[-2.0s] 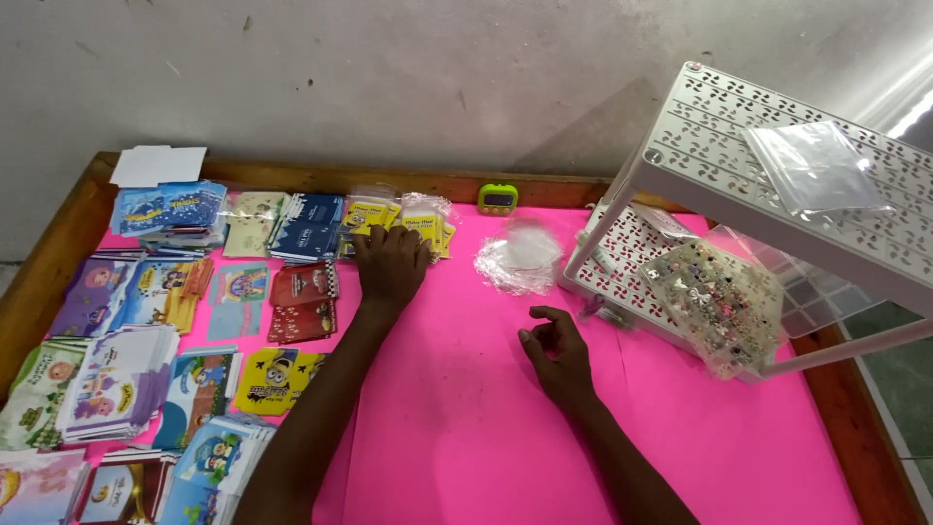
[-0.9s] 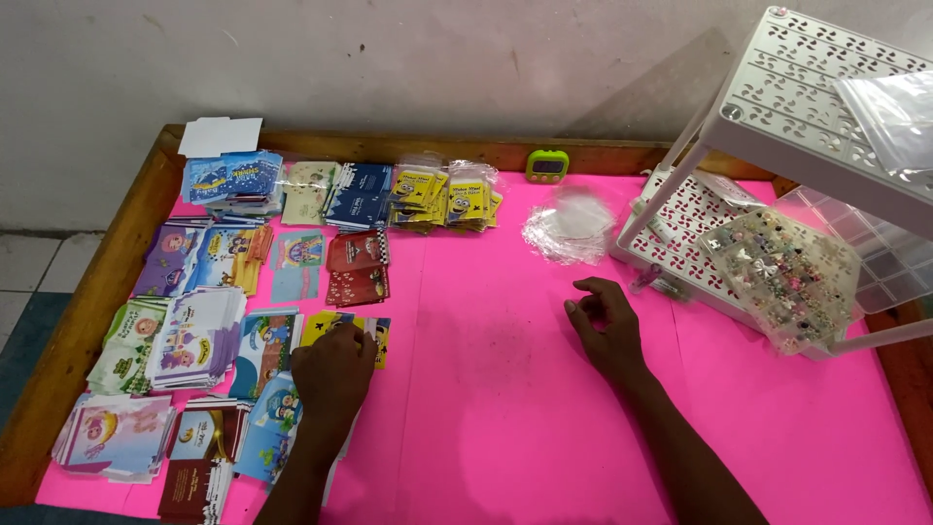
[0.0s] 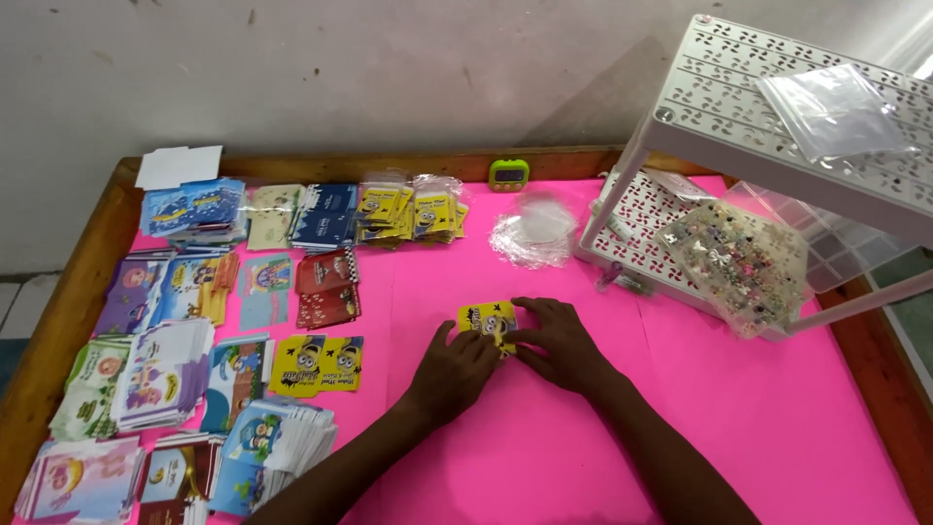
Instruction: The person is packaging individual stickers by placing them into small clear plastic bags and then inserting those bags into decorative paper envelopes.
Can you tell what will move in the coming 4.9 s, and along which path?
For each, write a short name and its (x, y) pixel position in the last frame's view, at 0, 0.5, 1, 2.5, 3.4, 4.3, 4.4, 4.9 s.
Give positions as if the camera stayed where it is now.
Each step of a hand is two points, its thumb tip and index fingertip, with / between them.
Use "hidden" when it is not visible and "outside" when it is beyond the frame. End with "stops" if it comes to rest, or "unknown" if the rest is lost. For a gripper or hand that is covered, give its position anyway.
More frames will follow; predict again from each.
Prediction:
glue stick: (606, 277) (606, 277) (606, 277) (598, 280) (524, 337) (520, 339) (517, 342) (528, 326)
left hand: (495, 359)/(492, 352) (490, 355)/(497, 340) (488, 354)/(492, 328) (492, 360)/(486, 319) stops
right hand: (516, 346)/(506, 338) (522, 324)/(528, 297) (515, 345)/(515, 337) (561, 290)/(570, 285) (505, 352)/(506, 333) (514, 348)/(514, 342) (510, 352)/(509, 344) (522, 343)/(526, 328)

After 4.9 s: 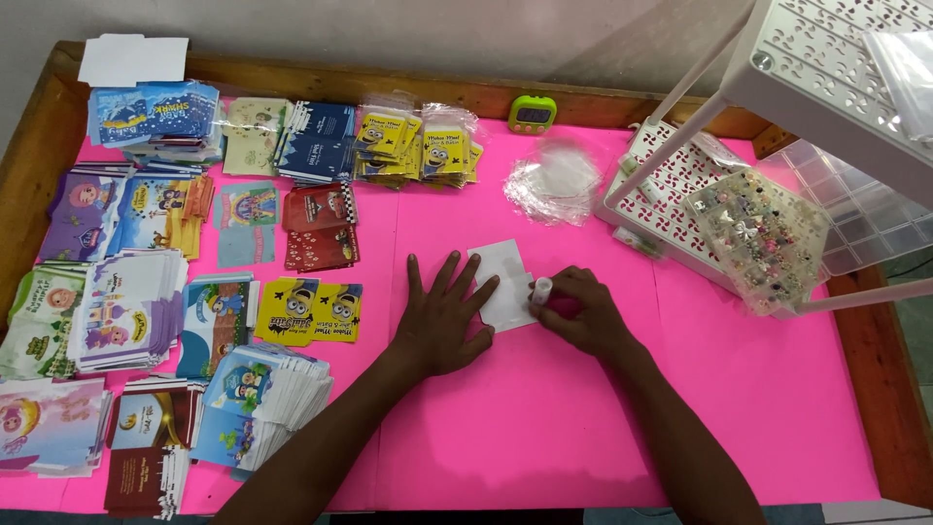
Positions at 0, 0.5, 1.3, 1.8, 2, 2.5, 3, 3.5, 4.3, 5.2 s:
yellow Minion paper envelope: (503, 284) (503, 284) (542, 334) (500, 284) stops
glue stick: (541, 292) (545, 278) (547, 274) (610, 257) (608, 239) (612, 239) (600, 240) stops
left hand: (488, 329)/(497, 280) (487, 329)/(496, 280) (514, 372)/(538, 322) (486, 330)/(491, 280) (491, 330)/(492, 279) (496, 333)/(491, 280) (496, 334)/(490, 279) (485, 316)/(493, 281) stops
right hand: (532, 309)/(538, 294) (534, 293)/(538, 276) (532, 288)/(544, 270) (584, 251)/(602, 247) (595, 250)/(615, 253) (587, 248)/(617, 229) (532, 286)/(532, 280) (531, 293)/(524, 292) (525, 301)/(520, 294) (523, 301)/(522, 295)

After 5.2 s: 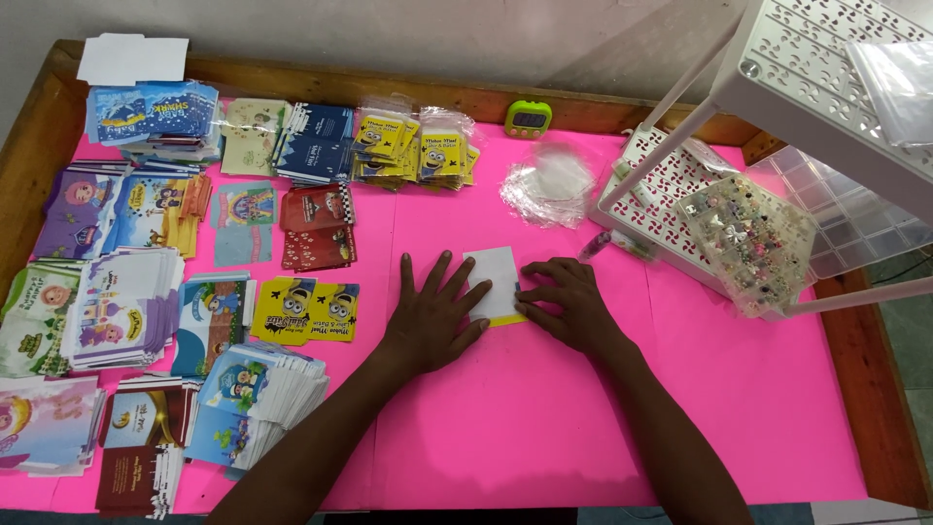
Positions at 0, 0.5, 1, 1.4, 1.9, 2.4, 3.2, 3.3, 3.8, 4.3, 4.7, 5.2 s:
yellow Minion paper envelope: (494, 287) (493, 285) (498, 300) (504, 303) (503, 302) (502, 305) (497, 304) (497, 304) (497, 303) (500, 312) stops
left hand: (488, 321)/(488, 286) (496, 309)/(472, 254) (493, 315)/(487, 275) (494, 327)/(496, 311) (495, 325)/(499, 312) (494, 319)/(498, 293) (494, 317)/(482, 290) (494, 316)/(477, 291) (496, 315)/(478, 285) (501, 325)/(489, 290) (492, 314)/(495, 294) (483, 304)/(487, 296)
right hand: (520, 305)/(518, 299) (520, 306)/(522, 303) (520, 304)/(522, 303) (523, 305)/(524, 298) (515, 308)/(508, 293) (511, 309)/(505, 284) (516, 305)/(517, 287) (516, 304)/(518, 287) (515, 303)/(517, 284) (511, 312)/(512, 281) (517, 315)/(519, 301) (512, 324)/(514, 321)

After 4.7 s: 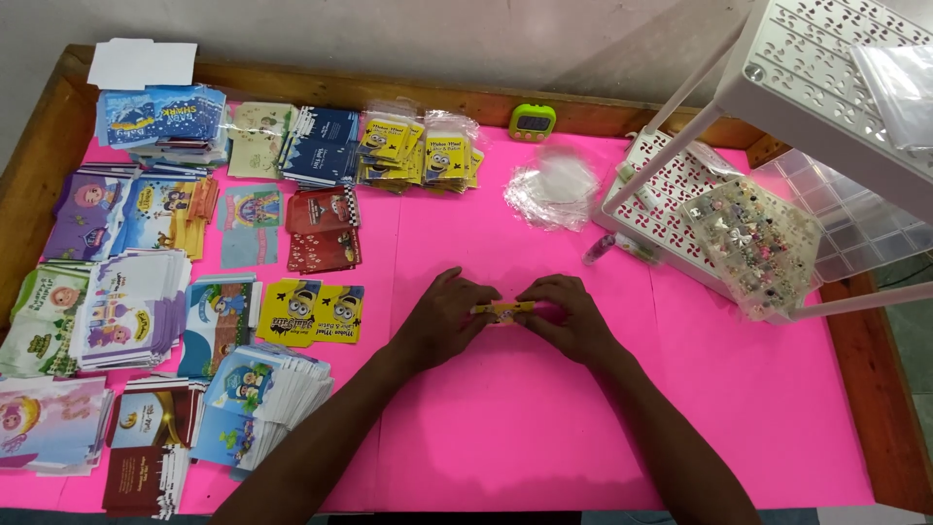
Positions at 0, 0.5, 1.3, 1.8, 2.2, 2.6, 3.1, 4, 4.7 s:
yellow Minion paper envelope: (503, 309) (508, 313) (536, 281) (545, 276) (560, 258) (532, 294) (541, 286) (584, 263) (547, 286)
small clear plastic bag: hidden hidden hidden (564, 192) (507, 258) (525, 272) (532, 277) (530, 304) (508, 314)
left hand: (495, 316)/(498, 296) (486, 306)/(490, 298) (541, 214)/(550, 198) (557, 191)/(559, 189) (504, 243)/(509, 238) (513, 264)/(516, 266) (523, 273)/(525, 267) (531, 294)/(535, 291) (528, 286)/(534, 280)
right hand: (520, 317)/(522, 303) (515, 327)/(517, 323) (556, 288)/(552, 284) (561, 283)/(555, 279) (556, 278)/(553, 258) (530, 297)/(528, 297) (541, 288)/(539, 293) (600, 271)/(607, 264) (569, 278)/(572, 252)

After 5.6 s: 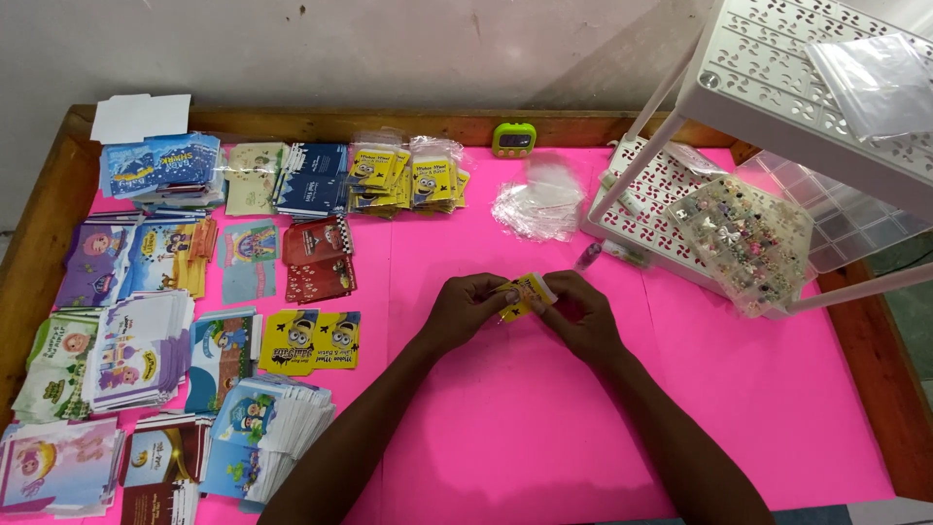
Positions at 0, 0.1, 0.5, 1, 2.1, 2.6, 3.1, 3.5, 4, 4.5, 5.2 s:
yellow Minion paper envelope: (525, 298) (523, 298) (517, 301) (511, 302) (435, 179) stops
small clear plastic bag: (518, 302) (518, 301) (517, 300) (513, 299) (433, 170) stops
left hand: (513, 296)/(517, 288) (513, 295)/(517, 288) (510, 293)/(515, 287) (509, 293)/(514, 284) (424, 178)/(414, 162) (456, 193)/(437, 194) (440, 210)/(440, 209) (461, 221)/(465, 221) (455, 211)/(444, 204) (399, 312)/(368, 293) (335, 344)/(330, 343)
right hand: (535, 303)/(534, 287) (537, 298)/(539, 280) (531, 305)/(534, 277) (534, 301)/(532, 281) (546, 294)/(552, 267) (545, 293)/(545, 279) (545, 293)/(544, 280) (541, 300)/(529, 295) (539, 301)/(530, 299) stops

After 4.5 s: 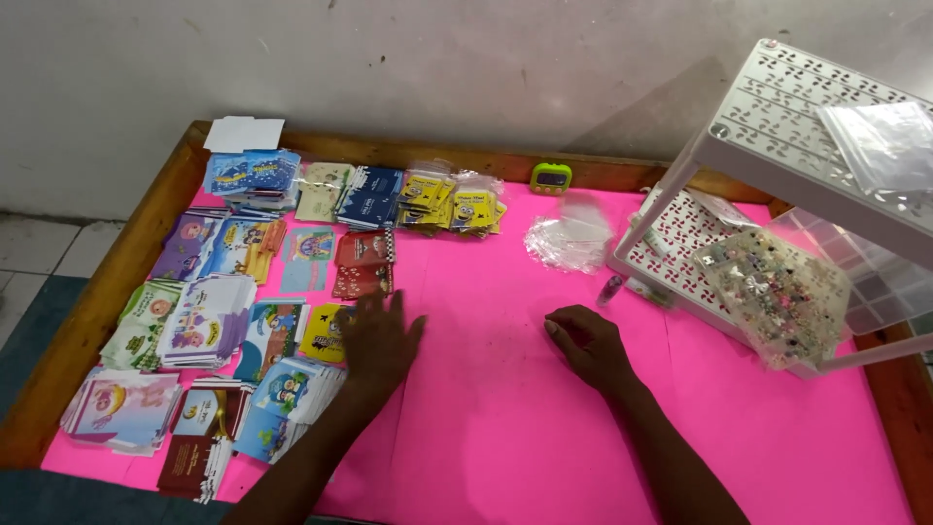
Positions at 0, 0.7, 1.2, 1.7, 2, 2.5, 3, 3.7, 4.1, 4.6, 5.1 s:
yellow Minion paper envelope: hidden (335, 323) (517, 300) (534, 327) (529, 336) (518, 322) stops
glue stick: (609, 289) (609, 289) (609, 289) (609, 289) (609, 289) (616, 286) (575, 305) (556, 327) (555, 333) (527, 351) (515, 358)
left hand: (426, 317)/(401, 297) (367, 337)/(362, 336) (511, 339)/(517, 334) (508, 325)/(514, 306) (514, 338)/(524, 327) (501, 323)/(499, 306) (512, 342)/(519, 320) (512, 341)/(519, 319) stops
right hand: (550, 325)/(547, 322) (547, 325)/(545, 323) (532, 338)/(538, 301) (555, 323)/(561, 297) (547, 321)/(553, 299) (602, 296)/(638, 285) (566, 318)/(576, 306) (547, 337)/(549, 322) (547, 343)/(551, 329) (517, 361)/(516, 347) (511, 370)/(508, 348)

